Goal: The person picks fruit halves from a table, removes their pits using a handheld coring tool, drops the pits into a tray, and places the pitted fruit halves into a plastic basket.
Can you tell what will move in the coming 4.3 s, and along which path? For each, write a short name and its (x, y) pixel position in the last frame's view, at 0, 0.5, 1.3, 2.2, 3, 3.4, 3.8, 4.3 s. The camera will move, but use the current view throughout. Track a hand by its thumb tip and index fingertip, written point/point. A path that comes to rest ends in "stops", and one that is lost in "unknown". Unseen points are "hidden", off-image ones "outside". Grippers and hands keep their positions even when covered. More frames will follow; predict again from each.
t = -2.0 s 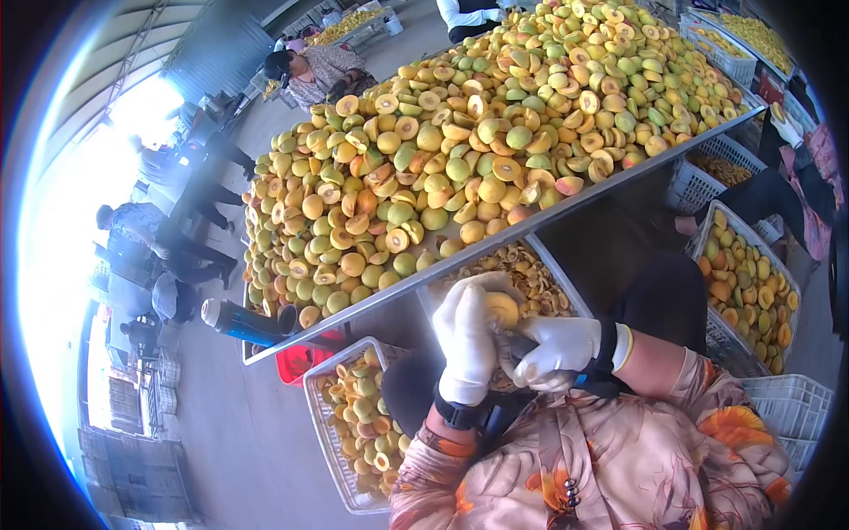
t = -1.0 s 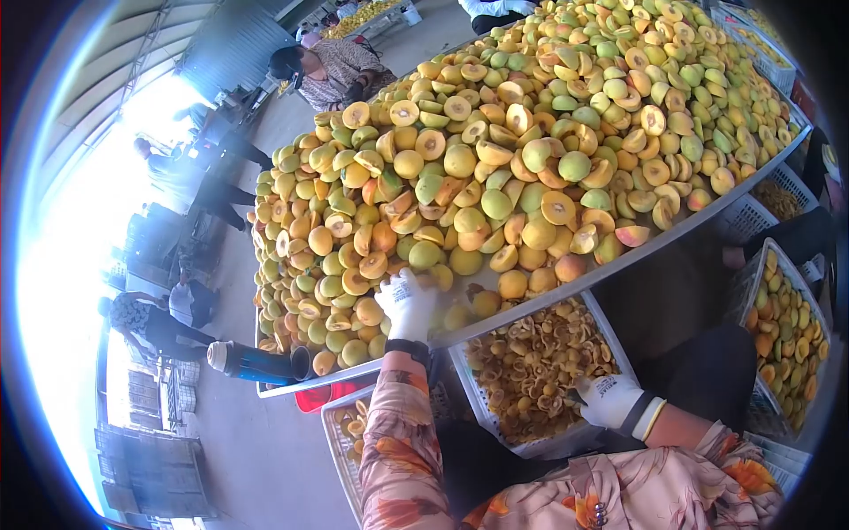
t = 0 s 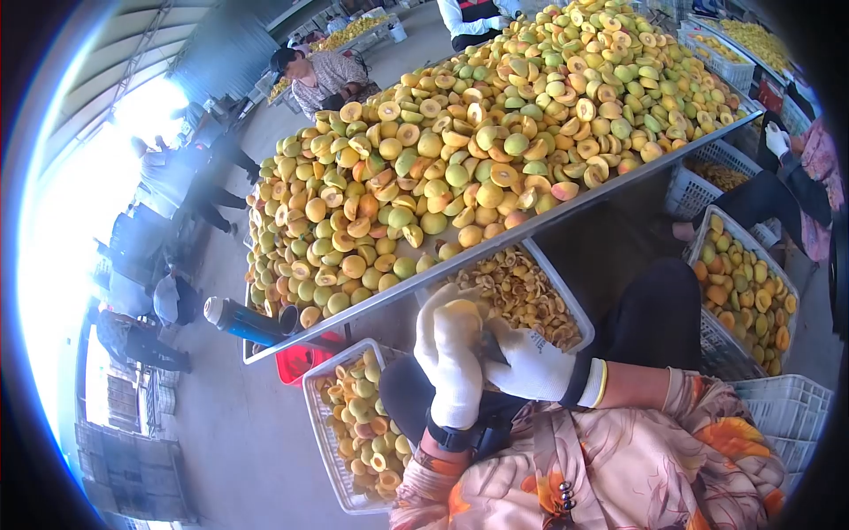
metal coring tool with dark handle: (491, 347) (483, 345) (484, 330) (510, 328) (496, 339) (481, 339) (462, 351) (495, 341)
yellow peach half: (460, 315) (452, 318) (447, 315) (481, 313) (461, 316) (449, 316) (432, 322) hidden
left hand: (439, 310)/(452, 290) (421, 316)/(440, 294) (414, 311)/(443, 282) (481, 301)/(492, 298) (429, 297)/(465, 295) (417, 291)/(460, 291) (401, 296)/(444, 298) (319, 419)/(317, 418)
right hand: (484, 359)/(486, 341) (481, 364)/(470, 331) (491, 346)/(483, 321) (518, 344)/(514, 333) (498, 363)/(485, 354) (488, 371)/(474, 361) (479, 381)/(481, 379) (501, 363)/(506, 354)

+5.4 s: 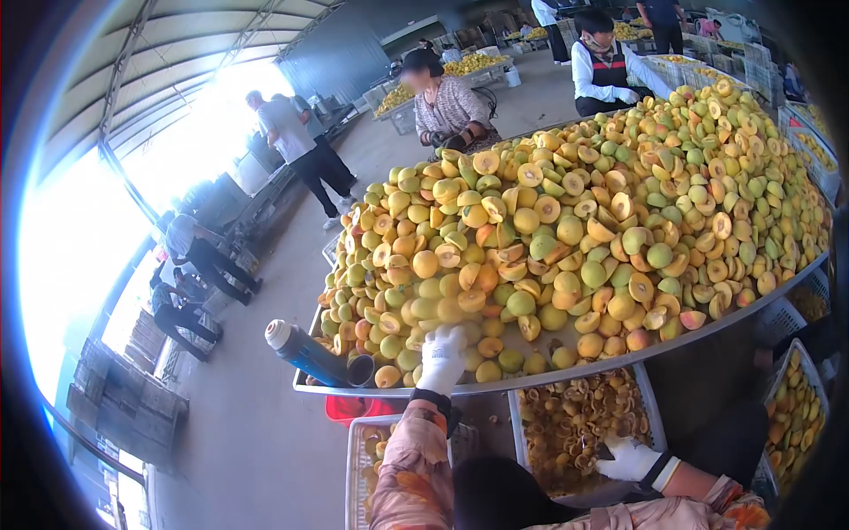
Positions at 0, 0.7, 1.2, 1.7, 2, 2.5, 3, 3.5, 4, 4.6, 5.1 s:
metal coring tool with dark handle: (601, 450) (601, 464) (611, 435) (596, 469) (596, 479) (599, 481) (615, 464) (599, 468) (600, 462) (616, 464) (620, 465)
yellow peach half: hidden hidden (478, 359) (581, 449) (593, 462) (604, 465) (607, 442) (594, 443) (604, 443) (624, 438) (577, 425)
left hand: (462, 349)/(460, 336) (475, 373)/(458, 356) (484, 356)/(486, 354) (554, 441)/(575, 410) (566, 466)/(582, 431) (579, 476)/(592, 431) (610, 422)/(608, 410) (574, 426)/(591, 413) (581, 442)/(598, 408) (605, 412)/(634, 407) (559, 400)/(584, 395)
right hand: (597, 464)/(604, 449) (603, 479)/(609, 465) (604, 458)/(612, 446) (589, 484)/(598, 461) (585, 495)/(598, 478) (589, 496)/(604, 474) (619, 493)/(605, 480) (592, 497)/(582, 468) (584, 484)/(577, 455) (607, 497)/(601, 488) (632, 502)/(629, 500)

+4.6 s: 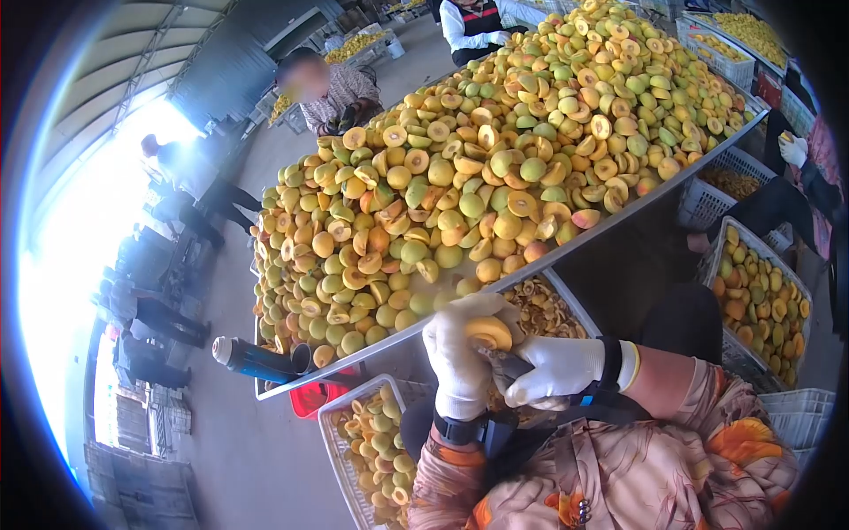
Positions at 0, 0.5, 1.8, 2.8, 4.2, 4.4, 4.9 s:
metal coring tool with dark handle: (508, 364) (512, 365) (531, 368) (509, 331) (519, 399) (516, 394) (511, 399)
yellow peach half: (488, 334) (459, 337) hidden hidden hidden hidden hidden
yellow peach half: hidden hidden hidden (447, 307) (490, 370) (492, 367) (470, 364)
left hand: (445, 309)/(496, 303) (427, 316)/(459, 308) (397, 437)/(385, 433) (439, 295)/(447, 287) (455, 354)/(481, 339) (461, 346)/(494, 335) (435, 342)/(478, 336)
right hand: (508, 400)/(505, 393) (539, 400)/(540, 400) (537, 377)/(540, 366) (512, 352)/(511, 331) (513, 419)/(488, 399) (518, 417)/(497, 405) (538, 428)/(540, 425)

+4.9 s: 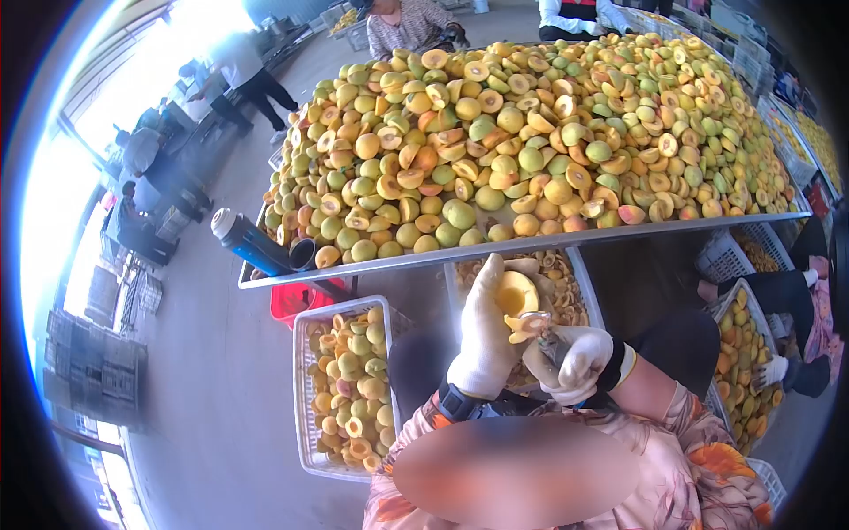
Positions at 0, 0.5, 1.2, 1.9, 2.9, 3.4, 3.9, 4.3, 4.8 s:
metal coring tool with dark handle: (549, 342) (549, 342) (544, 326) (550, 332) (560, 323) (553, 355) (565, 350) (540, 347) (552, 330)
yellow peach half: hidden hidden hidden hidden (539, 294) (542, 316) (559, 315) (357, 357) hidden
left hand: (489, 259)/(529, 270) (317, 386)/(324, 382) (389, 398)/(376, 386) (539, 215)/(539, 190) (529, 276)/(541, 261) (522, 288)/(539, 284) (547, 282)/(568, 290) (339, 337)/(353, 338) (375, 290)/(365, 277)
right hand: (569, 379)/(568, 378) (551, 352)/(556, 336) (540, 336)/(547, 326) (560, 343)/(558, 339) (555, 341)/(562, 317) (539, 376)/(532, 330) (576, 385)/(574, 386) (546, 358)/(545, 344) (558, 337)/(560, 329)

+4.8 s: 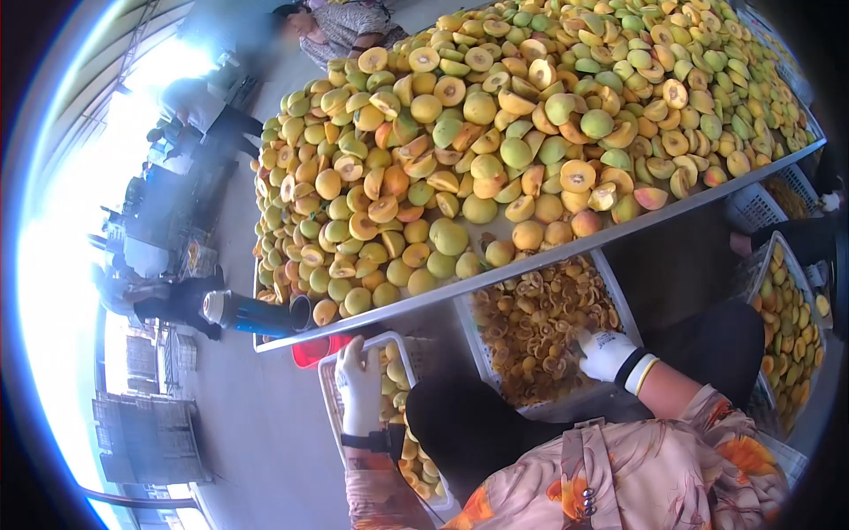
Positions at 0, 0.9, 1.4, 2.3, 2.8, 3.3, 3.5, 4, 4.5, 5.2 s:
metal coring tool with dark handle: (577, 348) (565, 375) (574, 435) (587, 439) (592, 453) (576, 373) (564, 380) (564, 370) (608, 325) (571, 433)
yellow peach half: hidden (532, 350) (561, 416) (571, 417) (582, 420) hidden hidden hidden hidden hidden
left hand: (374, 352)/(362, 338) (518, 357)/(519, 299) (531, 420)/(547, 377) (546, 413)/(568, 369) (545, 389)/(596, 373) (322, 427)/(330, 418) (337, 421)/(330, 420) (486, 229)/(474, 200) (579, 198)/(557, 181) (536, 390)/(548, 367)
right hand: (583, 358)/(586, 345) (558, 398)/(570, 368) (563, 453)/(574, 430) (574, 470)/(562, 441) (592, 498)/(597, 488) (577, 388)/(577, 363) (563, 396)/(567, 373) (563, 386)/(568, 369) (601, 336)/(611, 324) (555, 448)/(558, 424)

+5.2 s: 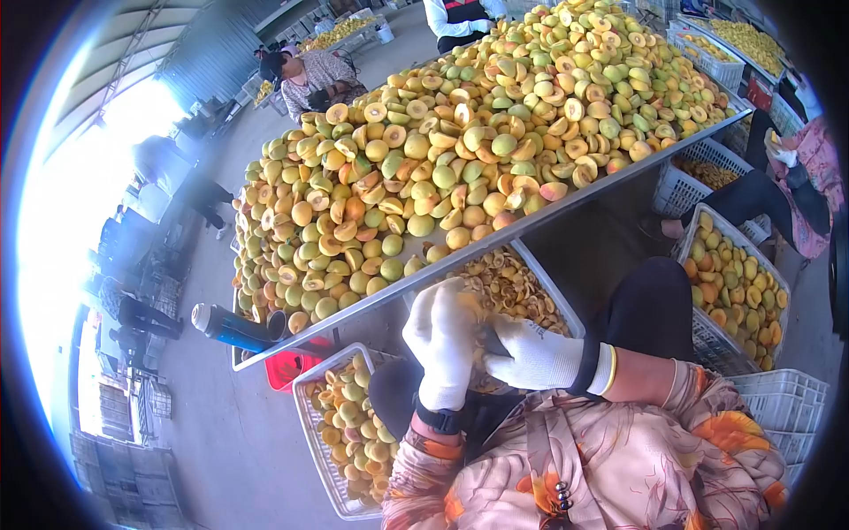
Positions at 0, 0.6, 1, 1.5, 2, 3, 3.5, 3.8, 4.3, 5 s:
metal coring tool with dark handle: (491, 342) (497, 351) (500, 346) (498, 341) (505, 338) (503, 318) (466, 317) (481, 344) (477, 370) (475, 359)
yellow peach half: (468, 307) (475, 321) (475, 312) (475, 305) (355, 369) hidden hidden hidden hidden hidden
yellow peach half: hidden hidden hidden hidden hidden (358, 232) (422, 291) (450, 314) (444, 339) (402, 335)
left hand: (445, 291)/(454, 281) (451, 302)/(467, 300) (452, 293)/(467, 286) (447, 279)/(479, 280) (347, 352)/(347, 348) (361, 231)/(345, 233) (423, 284)/(421, 264) (426, 308)/(433, 290) (426, 327)/(435, 305) (364, 324)/(400, 303)
right hand: (481, 357)/(477, 334) (493, 371)/(487, 346) (501, 377)/(490, 364) (496, 371)/(487, 358) (510, 350)/(513, 337) (505, 324)/(510, 317) (468, 334)/(470, 310) (477, 358)/(478, 336) (473, 401)/(453, 382) (498, 386)/(497, 387)

